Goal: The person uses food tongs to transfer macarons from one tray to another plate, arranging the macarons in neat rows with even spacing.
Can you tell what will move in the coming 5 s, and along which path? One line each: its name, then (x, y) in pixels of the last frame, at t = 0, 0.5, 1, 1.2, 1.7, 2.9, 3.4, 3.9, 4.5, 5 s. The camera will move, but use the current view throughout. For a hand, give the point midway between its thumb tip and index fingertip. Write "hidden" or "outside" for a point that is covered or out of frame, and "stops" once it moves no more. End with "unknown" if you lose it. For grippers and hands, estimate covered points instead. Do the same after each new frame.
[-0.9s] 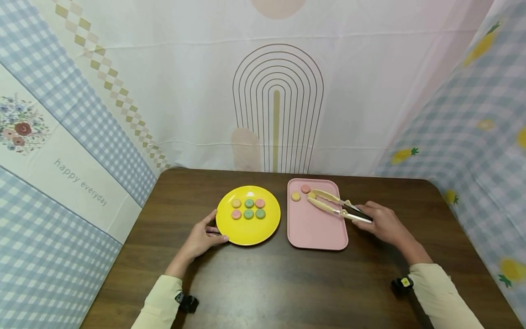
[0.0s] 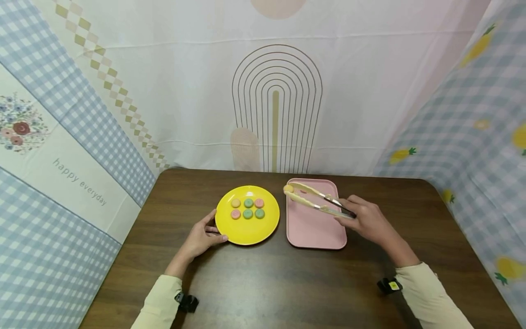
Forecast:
cream-tipped metal food tongs: (321, 200) (282, 215) (268, 227) (266, 227) (275, 218) (324, 202) (324, 204) (318, 202) (288, 215) (281, 228)
pale orange macaron: (288, 189) (251, 209) (236, 223) stops
yellow macaron: (295, 196) (295, 196) (295, 196) (295, 196) (295, 196) (295, 196) (296, 196) (289, 192) (257, 209) (249, 223)
right hand: (338, 211) (301, 222) (284, 229) (282, 230) (291, 223) (338, 210) (339, 212) (335, 210) (307, 222) (295, 233)

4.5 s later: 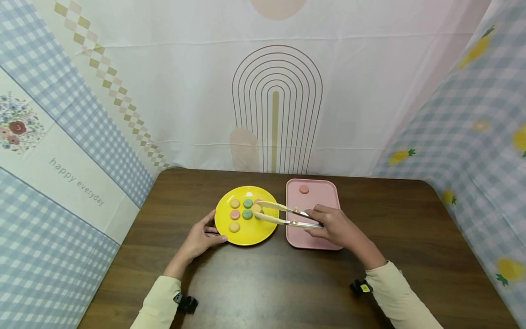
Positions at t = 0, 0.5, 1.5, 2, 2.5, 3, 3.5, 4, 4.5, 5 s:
cream-tipped metal food tongs: (288, 216) (280, 229) (313, 199) (332, 197) (331, 199) (328, 200) (303, 214) (291, 227) (292, 228) (332, 208)
yellow macaron: (256, 209) (248, 223) stops
pink macaron: (304, 189) (304, 189) (304, 189) (304, 189) (304, 189) (300, 188) (273, 205) (261, 221) (259, 224) (259, 225)
right hand: (306, 222) (294, 234) (332, 208) (348, 204) (346, 206) (344, 210) (322, 221) (309, 233) (310, 233) (350, 221)

